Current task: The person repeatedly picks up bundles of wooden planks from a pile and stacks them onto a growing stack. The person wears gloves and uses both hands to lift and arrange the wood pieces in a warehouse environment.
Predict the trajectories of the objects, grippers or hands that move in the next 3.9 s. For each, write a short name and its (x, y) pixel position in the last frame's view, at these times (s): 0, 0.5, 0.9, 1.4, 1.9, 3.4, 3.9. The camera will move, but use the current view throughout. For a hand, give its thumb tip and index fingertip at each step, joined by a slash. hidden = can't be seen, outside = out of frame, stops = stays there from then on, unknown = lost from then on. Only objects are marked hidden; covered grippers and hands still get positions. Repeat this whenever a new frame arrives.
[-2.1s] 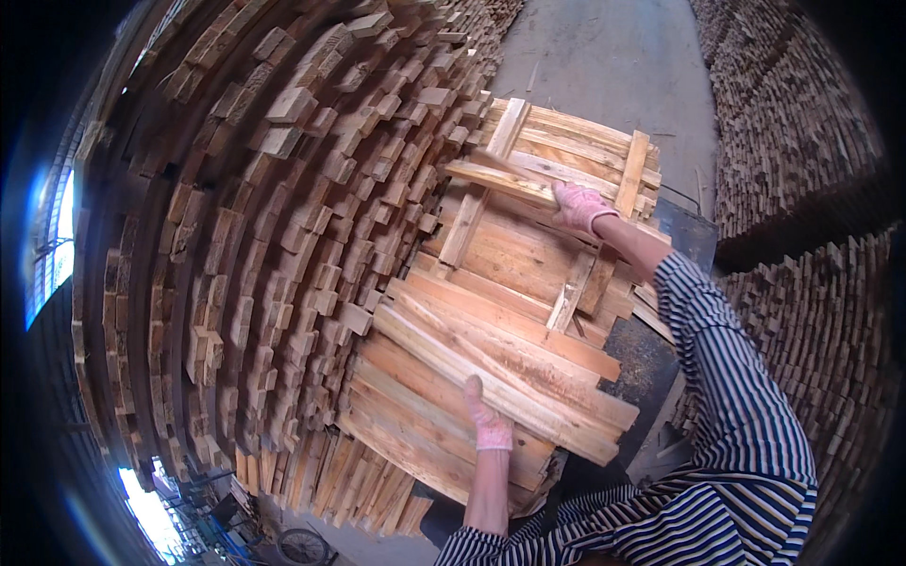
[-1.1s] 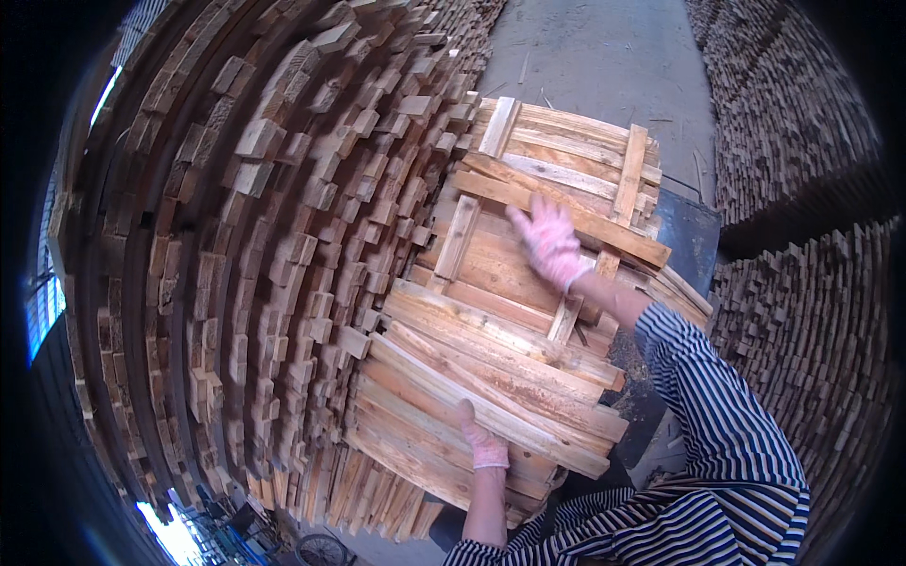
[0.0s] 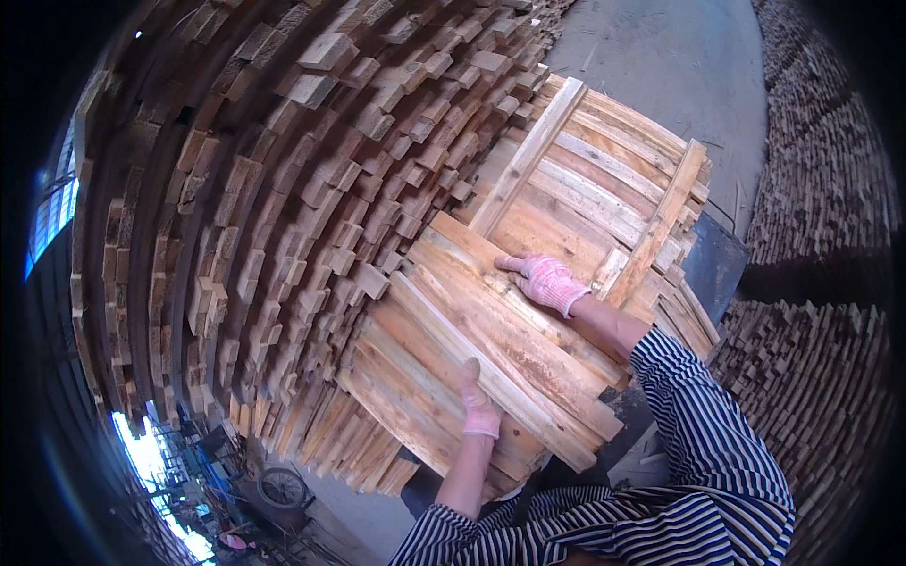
bundle of wooden planks: (498, 368) (486, 353) (503, 359) (504, 357) (515, 344) hidden hidden
pale wooden plank: hidden (504, 338) (544, 297) (551, 273) hidden hidden hidden
left hand: (472, 358)/(485, 348) (467, 342)/(488, 328) (477, 339)/(492, 331) (479, 339)/(498, 327) (487, 316)/(505, 311) (586, 352)/(537, 289) (453, 375)/(431, 357)
right hand: (509, 280)/(500, 266) (505, 367)/(505, 310) (538, 313)/(530, 261) (523, 280)/(523, 254) (545, 264)/(539, 228) (568, 223)/(563, 209) (427, 352)/(414, 321)

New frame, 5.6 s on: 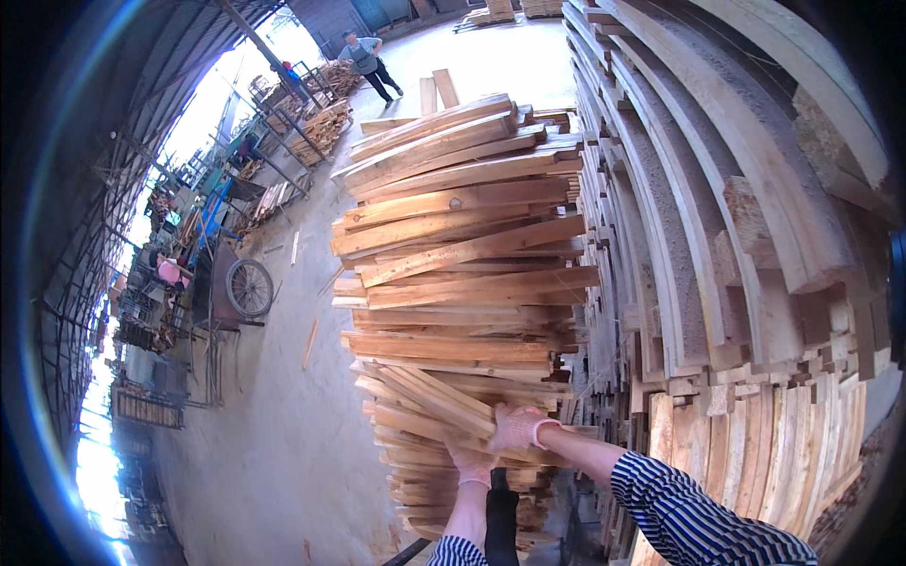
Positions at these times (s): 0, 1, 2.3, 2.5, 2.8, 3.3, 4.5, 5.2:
bundle of wooden planks: (456, 410) (822, 443) (775, 515) (758, 523) (757, 523) (772, 511) (791, 501) (812, 490)
left hand: (441, 434)/(466, 415) (751, 565)/(750, 533) (804, 471)/(790, 462) (783, 487)/(769, 471) (787, 480)/(769, 467) (791, 471)/(784, 453) (822, 450)/(803, 453) (815, 446)/(796, 451)

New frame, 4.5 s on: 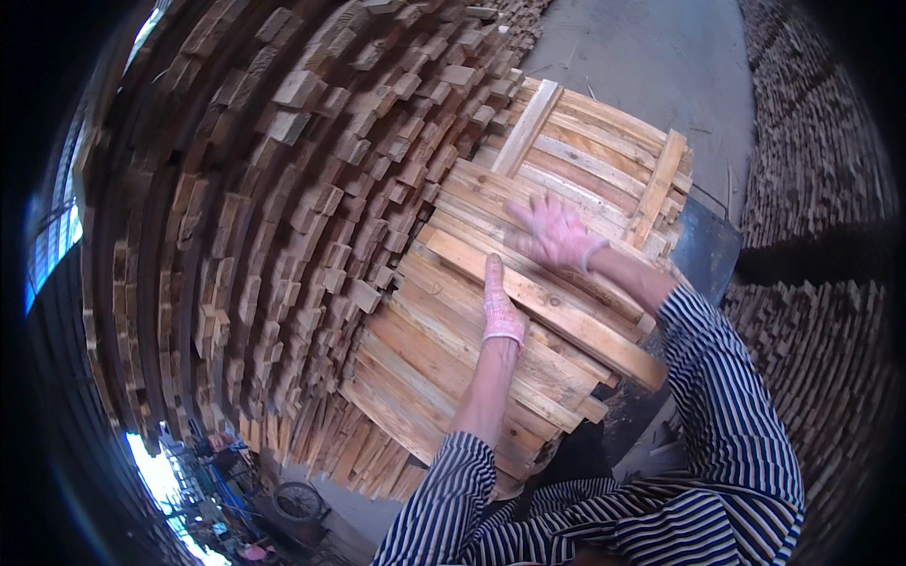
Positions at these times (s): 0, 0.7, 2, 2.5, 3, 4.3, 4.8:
bundle of wooden planks: (541, 304) (571, 263) hidden hidden hidden hidden hidden
narrow pale wooden slat: hidden hidden (541, 274) (421, 325) stops
left hand: (488, 259)/(512, 258) (501, 251)/(528, 251) (486, 279)/(501, 275) (397, 368)/(410, 356) (377, 432)/(383, 428) (369, 409)/(376, 409) (370, 411)/(381, 412)
right hand: (517, 239)/(512, 199) (551, 254)/(538, 208) (555, 179)/(546, 159) (444, 317)/(401, 322) (411, 418)/(385, 418) (401, 433)/(394, 428) (404, 434)/(396, 426)

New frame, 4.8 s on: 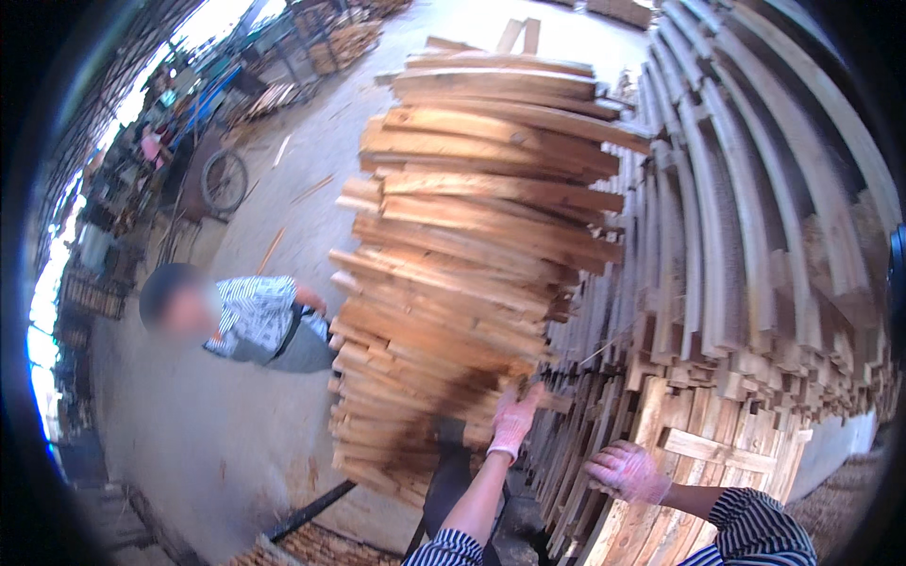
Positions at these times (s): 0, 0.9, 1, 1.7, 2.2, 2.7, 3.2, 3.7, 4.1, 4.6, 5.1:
bundle of wooden planks: hidden hidden hidden hidden (435, 396) (423, 390) (376, 392) (393, 422) (390, 421) (422, 361) (405, 390)
left hand: (541, 385)/(514, 379) (544, 374)/(526, 363) (544, 372)/(525, 363) (543, 382)/(521, 377) (471, 378)/(461, 382) (450, 394)/(455, 396) (371, 395)/(396, 366) (394, 403)/(388, 403) (404, 406)/(380, 420) (414, 346)/(416, 357) (370, 379)/(398, 371)
right hand: (593, 485)/(590, 465) (586, 487)/(582, 467) (586, 489)/(581, 470) (587, 484)/(583, 467) (564, 474)/(562, 444) (486, 375)/(489, 339) (472, 462)/(468, 426) (518, 417)/(540, 384) (507, 412)/(516, 389) (530, 365)/(526, 365) (500, 412)/(511, 413)

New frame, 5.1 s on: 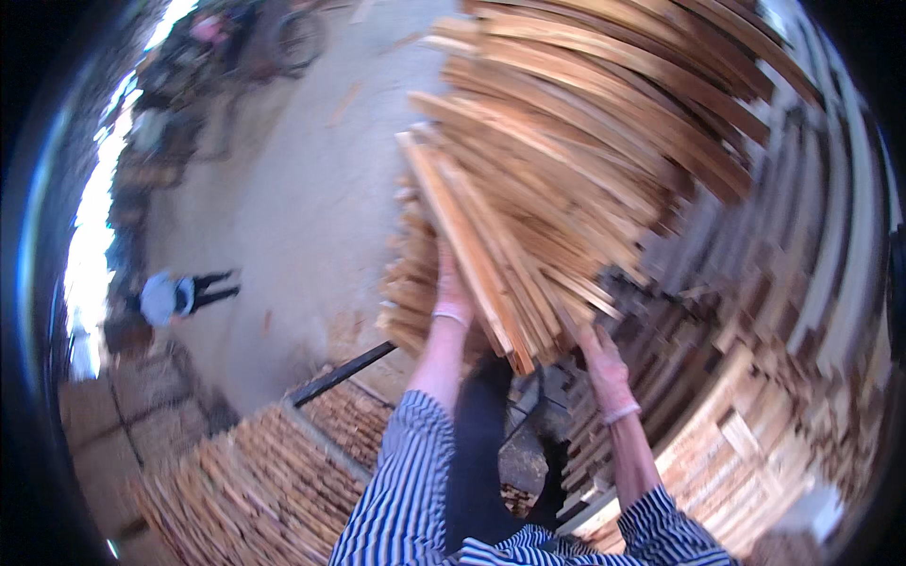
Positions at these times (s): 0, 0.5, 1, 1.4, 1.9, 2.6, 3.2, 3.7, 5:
bundle of wooden planks: (488, 255) (534, 314) (644, 418) (786, 523) (766, 539) (713, 532) (712, 530) (714, 535) (744, 552)
small bunch of wooden planks: hidden hidden hidden hidden hidden (733, 541) (753, 546) (754, 524) hidden
left hand: (451, 234)/(484, 231) (512, 295)/(538, 298) (595, 499)/(617, 428) (661, 554)/(691, 514) outside/(714, 535) (708, 548)/(708, 517) (712, 541)/(711, 515) (715, 546)/(717, 515) (742, 544)/(743, 522)
right hand: (587, 315)/(593, 317) (563, 337)/(563, 327) (655, 529)/(675, 432) outside/(787, 529) outside/(755, 531) (728, 539)/(749, 538) (737, 550)/(758, 545) (760, 526)/(769, 516) outside/(760, 550)

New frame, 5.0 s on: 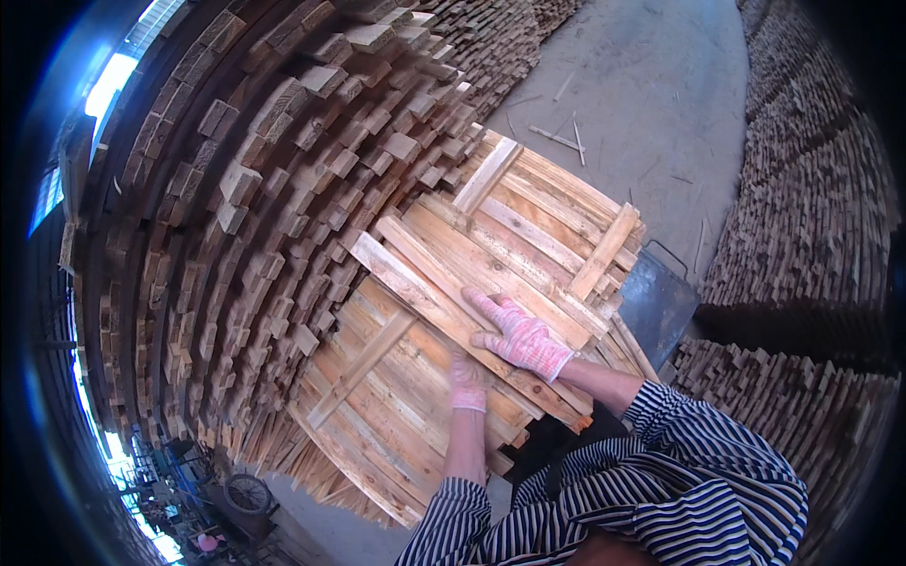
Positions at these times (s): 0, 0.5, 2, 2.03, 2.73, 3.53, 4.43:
narrow pale wooden slat: (371, 357) (371, 357) (371, 357) (371, 357) (371, 357) (363, 375) (324, 410)
bundle of wooden planks: (470, 328) (495, 336) (512, 280) (521, 281) (525, 243) hidden hidden
left hand: (451, 343)/(468, 318) (482, 332)/(496, 331) (467, 268)/(498, 270) (472, 265)/(499, 269) (525, 236)/(512, 239) (423, 331)/(389, 313) (363, 479)/(372, 482)
right hand: (470, 343)/(470, 293) (487, 335)/(473, 288) (518, 276)/(514, 247) (521, 280)/(516, 249) (534, 260)/(527, 224) (519, 214)/(511, 195) (366, 386)/(341, 378)

